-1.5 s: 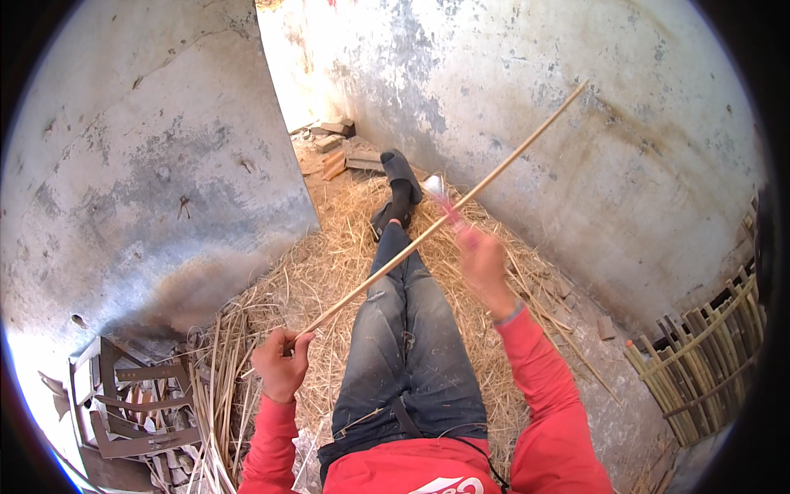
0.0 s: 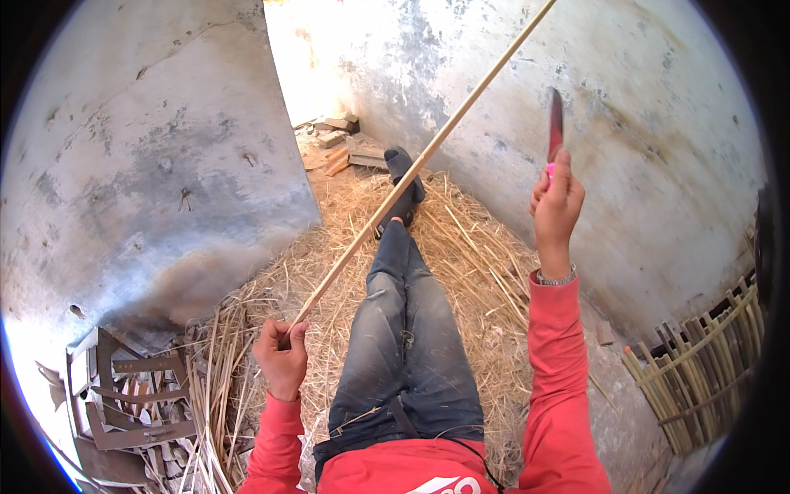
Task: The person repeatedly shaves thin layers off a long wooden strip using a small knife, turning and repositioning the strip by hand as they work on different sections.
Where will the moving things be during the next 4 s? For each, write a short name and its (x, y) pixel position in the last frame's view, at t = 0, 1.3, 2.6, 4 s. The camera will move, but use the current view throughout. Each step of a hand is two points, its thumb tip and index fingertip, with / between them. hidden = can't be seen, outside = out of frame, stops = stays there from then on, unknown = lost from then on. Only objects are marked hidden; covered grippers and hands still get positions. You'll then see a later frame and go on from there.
long thin wooden strip: (413, 170) (430, 193) (417, 218) (420, 226)
small knife with pink handle: (554, 146) (389, 243) (386, 252) (352, 312)
left hand: (304, 323)/(294, 333) (336, 319)/(331, 323) (345, 317)/(341, 315) (345, 322)/(343, 318)
right hand: (562, 153)/(542, 188) (396, 259)/(407, 276) (381, 269)/(393, 278) (376, 296)/(384, 310)

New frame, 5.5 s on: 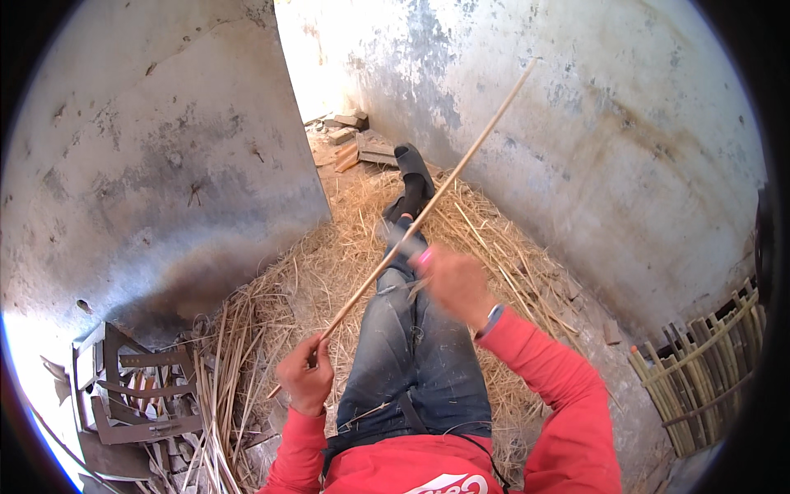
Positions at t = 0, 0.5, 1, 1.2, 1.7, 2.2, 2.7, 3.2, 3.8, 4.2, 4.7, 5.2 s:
long thin wooden strip: (413, 226) (440, 225) (437, 225) (432, 227) (412, 246) (402, 215) (383, 220) (391, 232) (379, 205) (398, 199) (442, 237) (416, 248)
small knife with pink handle: (412, 249) (514, 168) (498, 178) (472, 195) (422, 228) (396, 262) (406, 216) (415, 231) (513, 185) (540, 194) (561, 136) (500, 149)
left hand: (324, 342)/(320, 337) (322, 357)/(316, 353) (362, 328)/(357, 314) (377, 308)/(378, 297) (354, 321)/(353, 311) (337, 317)/(335, 308) (342, 308)/(336, 299) (331, 327)/(327, 318) (295, 352)/(294, 346) (304, 347)/(304, 342) (330, 352)/(330, 344) (332, 337)/(334, 325)
right hand: (422, 259)/(439, 260) (501, 170)/(481, 182) (453, 197)/(480, 210) (430, 218)/(450, 231) (424, 247)/(443, 258) (401, 270)/(431, 269) (402, 237)/(431, 239) (421, 232)/(445, 237) (499, 216)/(522, 199) (527, 202)/(542, 206) (511, 140)/(533, 158) (513, 154)/(511, 177)

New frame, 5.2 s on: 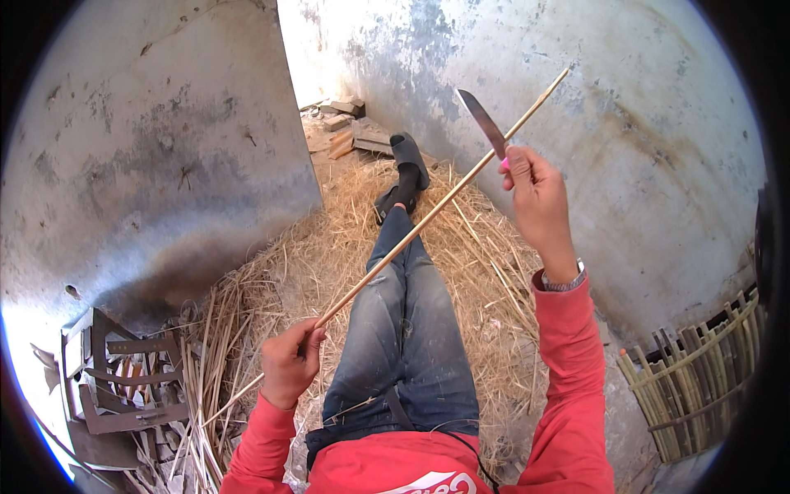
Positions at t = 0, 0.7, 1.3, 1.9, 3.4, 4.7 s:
long thin wooden strip: (405, 241) (386, 249) (392, 246) (445, 207) (405, 142) (405, 121)
small knife with pink handle: (496, 142) (419, 210) (380, 279) (533, 191) outside (510, 99)
left hand: (316, 331)/(318, 319) (313, 331)/(310, 324) (332, 323)/(329, 317) (368, 323)/(368, 315) (341, 221)/(351, 201) (314, 177)/(313, 170)
right hand: (510, 148)/(507, 171) (449, 209)/(461, 222) (416, 259)/(429, 271) (502, 203)/(508, 226) outside (515, 76)/(506, 88)

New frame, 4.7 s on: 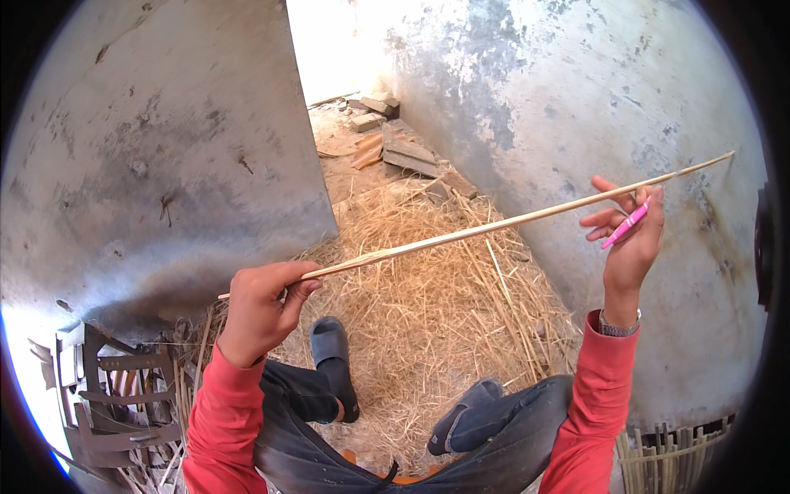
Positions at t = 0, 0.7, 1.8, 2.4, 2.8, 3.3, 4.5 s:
long thin wooden strip: (475, 231) (505, 239) (483, 271) (488, 271) (509, 255) (538, 250) (474, 247)
small knife with pink handle: (633, 217) (616, 209) (447, 285) (543, 268) (592, 231) (588, 237) (598, 202)
left hand: (316, 284)/(315, 271) (318, 315)/(318, 304) (324, 334)/(322, 322) (329, 332)/(327, 321) (398, 308)/(396, 295) (292, 234)/(292, 234) (339, 310)/(338, 290)
right hand: (652, 186)/(630, 193) (624, 227)/(609, 249) (467, 299)/(465, 314) (508, 266)/(502, 291) (541, 234)/(555, 237) (531, 243)/(548, 250) (599, 213)/(587, 242)

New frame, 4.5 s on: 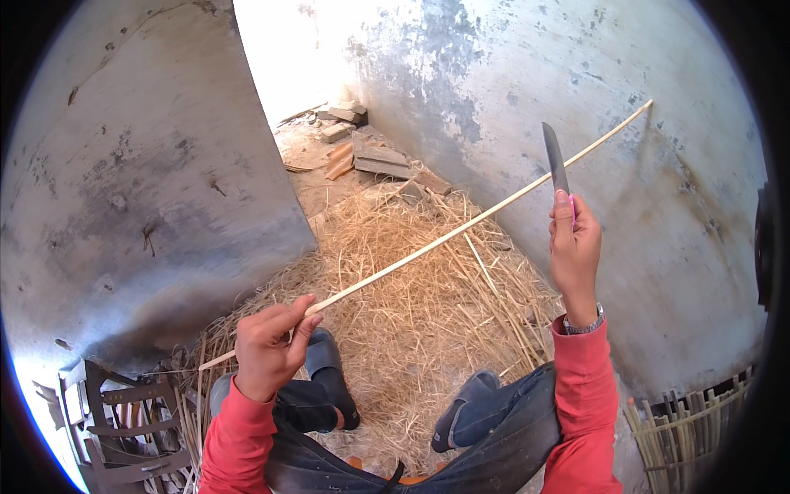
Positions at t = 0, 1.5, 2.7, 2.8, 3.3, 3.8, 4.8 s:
long thin wooden strip: (438, 242) (421, 251) (427, 252) (425, 254) (432, 244) (437, 256) (441, 294)
small knife with pink handle: (560, 182) (336, 310) (373, 287) (397, 278) (347, 346) (520, 225) (580, 205)
left hand: (314, 318)/(311, 299) (330, 340)/(327, 322) (319, 342)/(328, 330) (321, 343)/(329, 330) (316, 342)/(323, 329) (295, 348)/(303, 340) (335, 349)/(340, 338)
right hand: (562, 192)/(555, 223) (345, 322)/(359, 327) (368, 314)/(378, 330) (376, 307)/(380, 323) (344, 367)/(343, 364) (497, 228)/(485, 237) (576, 210)/(569, 232)

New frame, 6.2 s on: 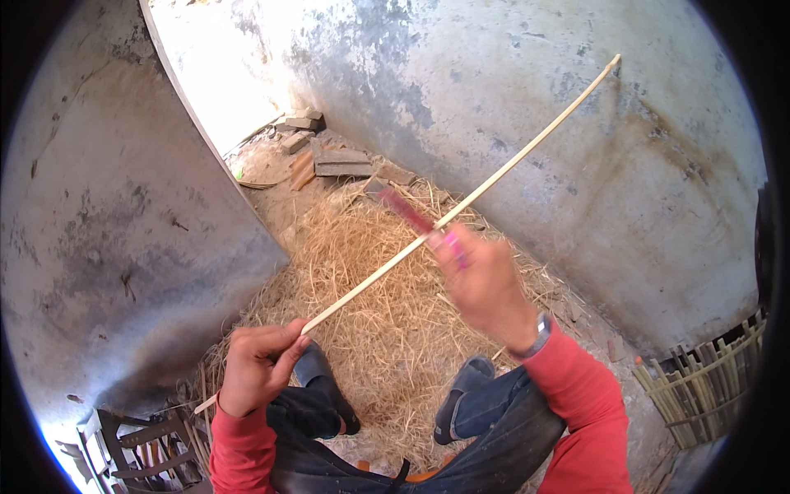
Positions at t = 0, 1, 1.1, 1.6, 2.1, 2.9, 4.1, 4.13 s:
long thin wooden strip: (422, 238) (417, 236) (422, 242) (428, 261) (463, 251) (439, 253) stops
small knife with pink handle: (427, 228) (400, 240) (357, 298) (566, 167) (598, 187) (546, 194) (536, 196) (534, 196)
left hand: (305, 340)/(305, 324) (306, 336)/(315, 330) (310, 336)/(319, 331) (299, 347)/(305, 339) (286, 356)/(283, 348) (303, 345)/(307, 331) (308, 348)/(315, 334) (309, 347)/(316, 333)
right hand: (438, 238)/(450, 256) (413, 253)/(438, 269) (374, 305)/(404, 313) (539, 166)/(539, 189) (578, 177)/(563, 183) (518, 196)/(503, 208) (506, 205)/(500, 216) (504, 205)/(499, 218)

